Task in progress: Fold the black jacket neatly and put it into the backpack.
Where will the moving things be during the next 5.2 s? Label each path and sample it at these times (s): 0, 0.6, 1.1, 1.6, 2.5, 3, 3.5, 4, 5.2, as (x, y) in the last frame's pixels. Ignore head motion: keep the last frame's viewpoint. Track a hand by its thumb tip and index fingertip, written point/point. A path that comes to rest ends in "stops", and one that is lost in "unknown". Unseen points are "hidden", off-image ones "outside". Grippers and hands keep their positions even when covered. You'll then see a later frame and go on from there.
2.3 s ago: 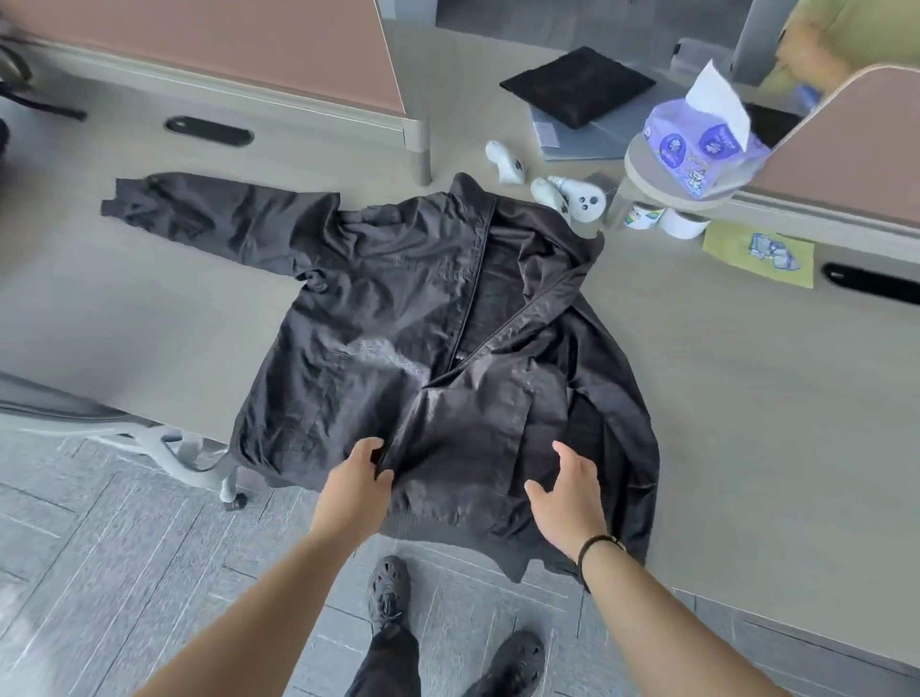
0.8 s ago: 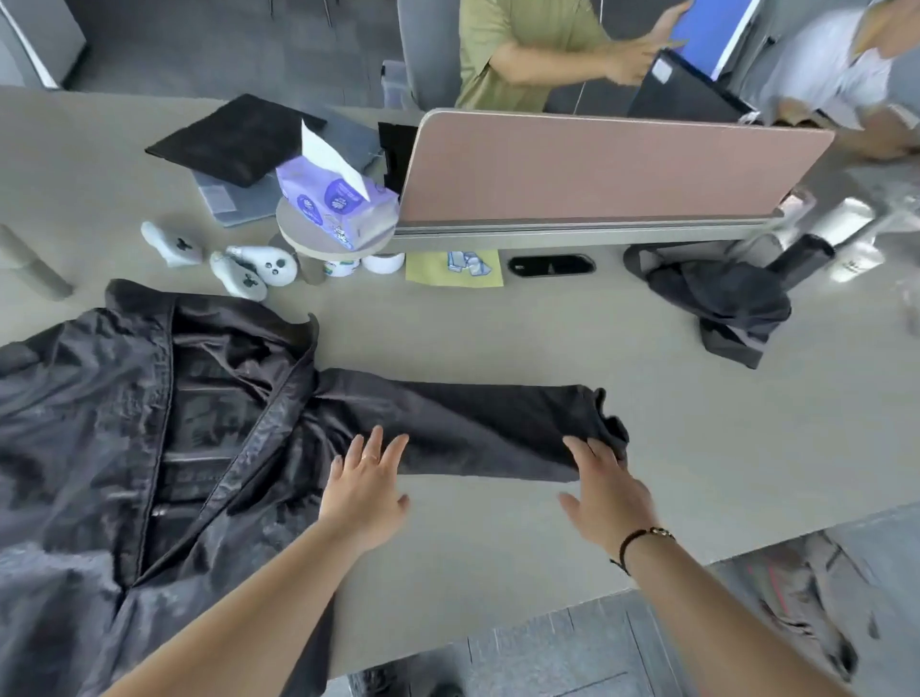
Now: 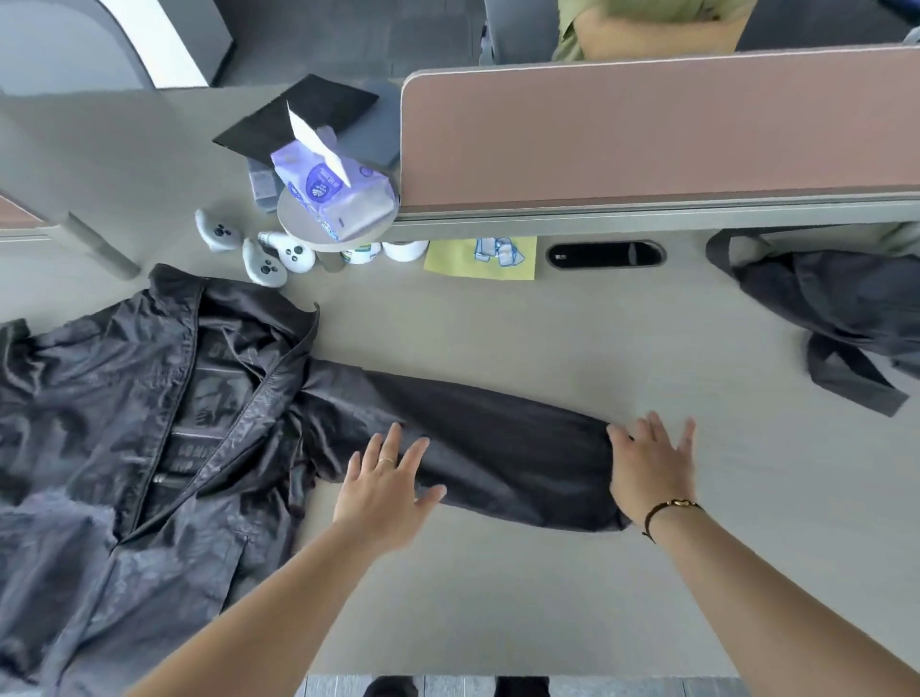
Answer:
black jacket: (158, 474) (173, 471) (173, 471) (160, 481) (186, 471) (191, 475) (191, 475) (191, 475) (227, 470)
left hand: (439, 481)/(421, 432) (451, 484)/(427, 436) (280, 492)/(251, 463) (148, 524)/(147, 510) (185, 566)/(148, 554) (179, 571)/(163, 555) (91, 641)/(45, 610) (55, 614)/(40, 570) outside
right hand: (639, 458)/(620, 430) (566, 469)/(565, 428) (461, 460)/(464, 407) (321, 367)/(306, 351) (226, 369)/(237, 329) (213, 541)/(224, 482) (233, 580)/(244, 513) (229, 633)/(272, 594) (314, 639)/(311, 659)

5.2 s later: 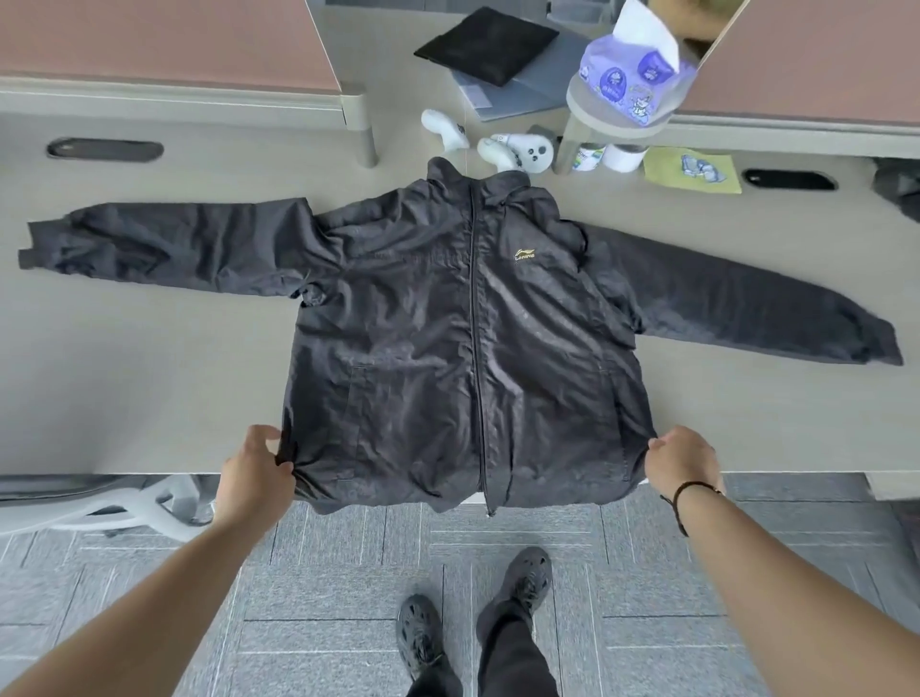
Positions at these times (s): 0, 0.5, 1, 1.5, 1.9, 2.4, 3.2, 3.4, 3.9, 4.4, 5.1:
black jacket: (471, 345) (465, 351) (466, 353) (466, 353) (466, 353) (466, 353) (466, 353) (471, 321) (469, 297) (471, 283) (469, 284)
left hand: (277, 466)/(274, 439) (289, 478)/(285, 451) (480, 408)/(465, 367) (463, 375)/(427, 337) (447, 363)/(414, 339) (417, 267)/(395, 237) (453, 229)/(445, 203) (442, 195)/(429, 191) (410, 170)/(408, 174) (426, 149)/(419, 141) (411, 187)/(419, 185)
right hand: (660, 442)/(660, 457) (629, 438)/(636, 425) (515, 408)/(513, 366) (544, 327)/(546, 296) (536, 293)/(555, 268) (465, 264)/(479, 237) (457, 231)/(468, 220) (460, 212)/(468, 213) (507, 175)/(513, 183) (509, 162)/(509, 160) (490, 189)/(479, 189)

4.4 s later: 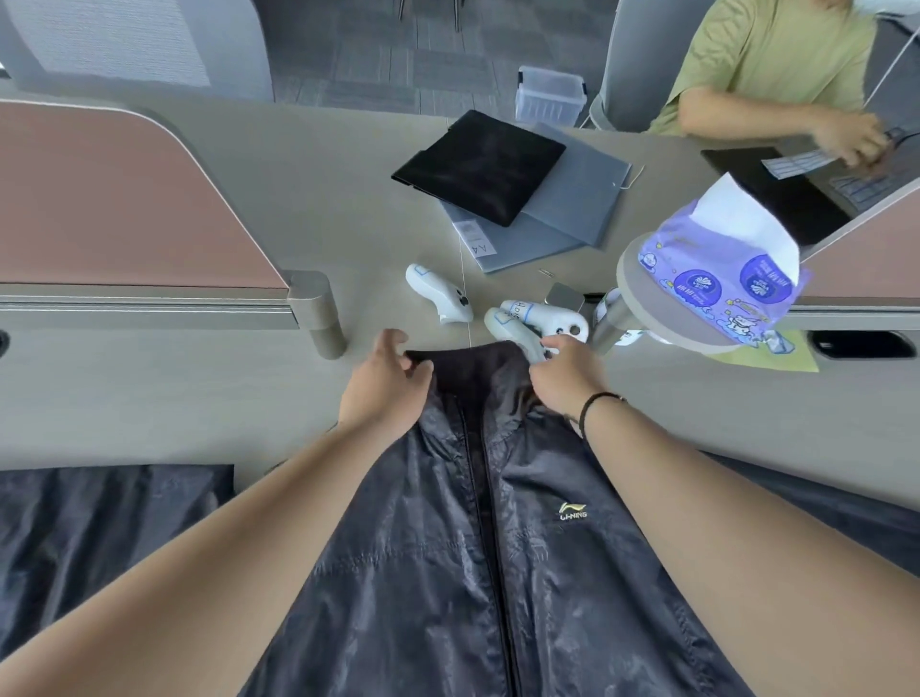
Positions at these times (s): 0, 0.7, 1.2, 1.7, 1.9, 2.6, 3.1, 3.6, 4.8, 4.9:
black jacket: (489, 539) (487, 543) (483, 542) (489, 607) (489, 607) (489, 607) (489, 607) (641, 651) outside (500, 674)
left hand: (421, 362)/(409, 342) (398, 408)/(409, 394) (440, 406)/(446, 386) (488, 587)/(456, 530) (491, 580)/(465, 517) (798, 647)/(731, 567) (873, 662)/(817, 583) outside/(906, 580) (399, 631)/(415, 600) (280, 650)/(287, 608)
right hand: (540, 371)/(536, 357) (512, 402)/(495, 401) (495, 428)/(472, 406) (518, 586)/(524, 532) (511, 585)/(517, 529) (878, 623)/(873, 567) outside outside (598, 686)/(534, 618) (551, 668)/(523, 603)

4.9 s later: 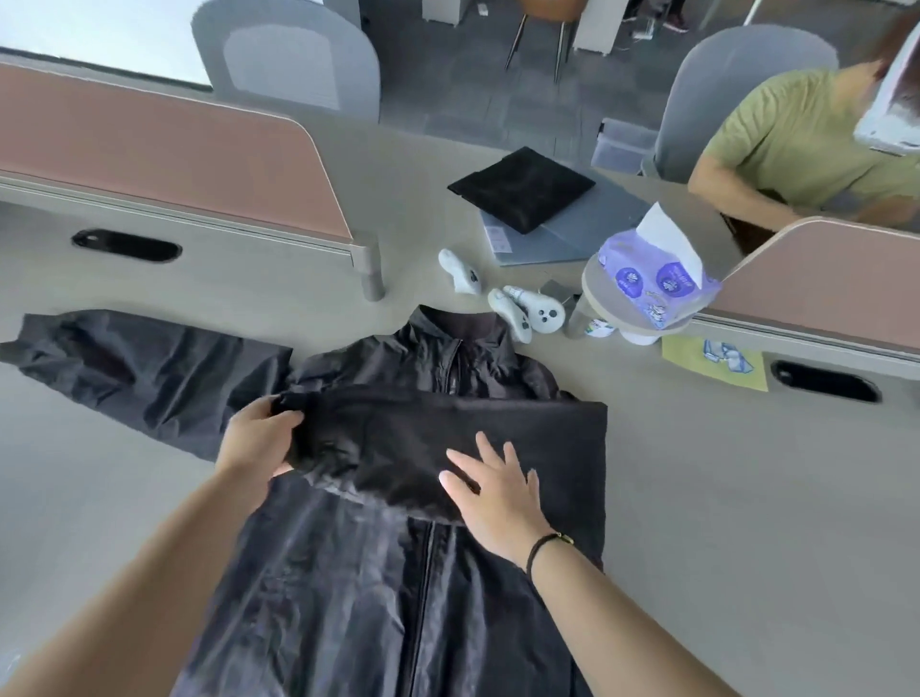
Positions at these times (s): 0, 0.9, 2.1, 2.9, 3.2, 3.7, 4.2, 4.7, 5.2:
black jacket: (428, 510) (428, 505) (428, 505) (317, 406) (295, 420) (364, 487) (432, 521) (414, 482) (414, 482)
left hand: (298, 418)/(308, 399) (363, 515)/(356, 457) outside outside outside (253, 414)/(266, 391) (347, 497)/(342, 438) (354, 509)/(335, 452) (324, 448)/(309, 398)
right hand: (447, 470)/(447, 448) (499, 517)/(531, 478) (81, 409)/(119, 361) outside/(26, 383) outside/(71, 378) (304, 383)/(302, 389) (568, 467)/(572, 467) (482, 513)/(517, 484) (442, 467)/(477, 436)

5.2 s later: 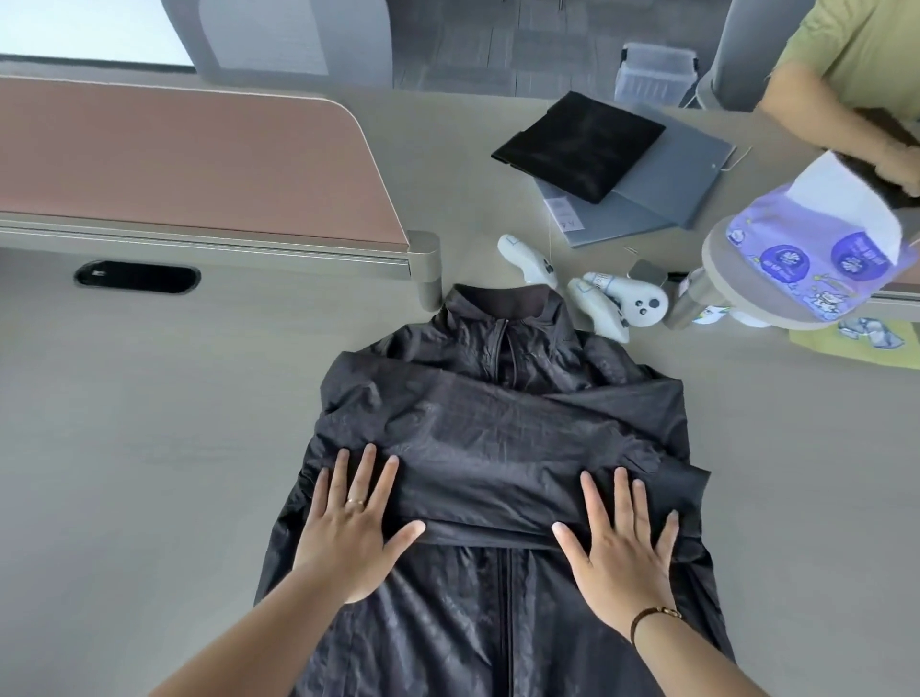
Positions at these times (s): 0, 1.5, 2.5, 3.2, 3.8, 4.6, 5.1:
black jacket: (503, 503) (503, 503) (506, 569) (519, 638) (522, 692) (508, 522) (508, 522)
left hand: (421, 516)/(388, 450) outside/(420, 695) outside outside outside (476, 573)/(443, 505) (463, 536)/(436, 475)
right hand: (566, 523)/(593, 472) outside outside outside outside (577, 576)/(594, 512) (557, 544)/(576, 495)

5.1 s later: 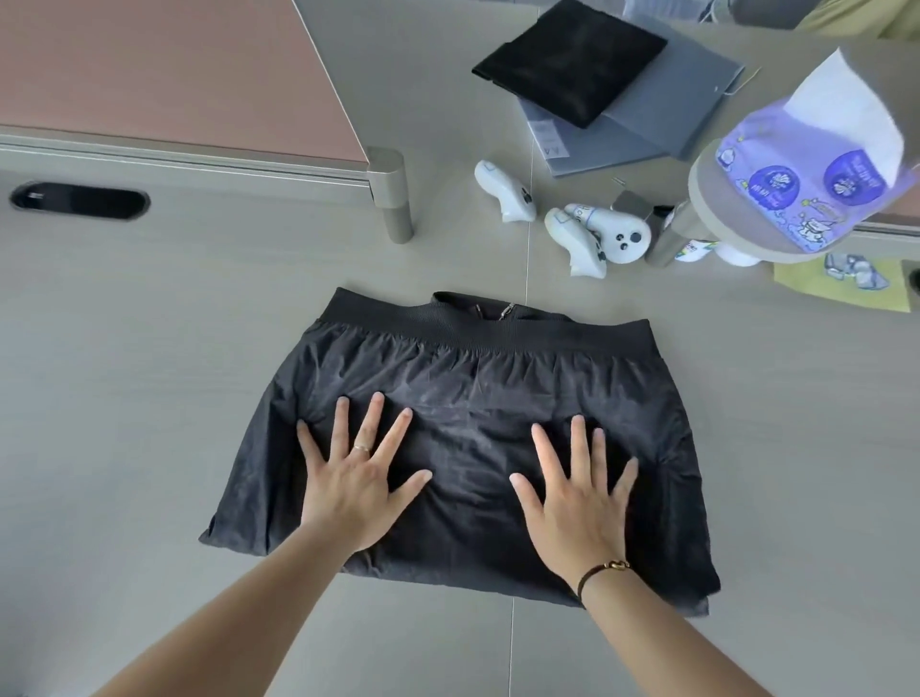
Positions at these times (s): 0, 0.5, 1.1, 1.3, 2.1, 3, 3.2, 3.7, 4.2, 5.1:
black jacket: (474, 453) (474, 453) (461, 446) (411, 416) (334, 463) (338, 495) (338, 495) (344, 584) (320, 636) (292, 445)
left hand: (424, 469)/(401, 411) (401, 543)/(381, 469) (342, 509)/(327, 442) (261, 412)/(230, 358) (287, 496)/(240, 451) outside/(293, 613) outside/(301, 640) outside outside (272, 513)/(245, 464)
right hand: (518, 477)/(541, 431) (561, 538)/(584, 488) (543, 544)/(584, 496) (418, 622)/(466, 561) (350, 426)/(370, 376) (376, 663)/(374, 565) outside/(384, 589) outside/(417, 681) outside (286, 484)/(305, 407)

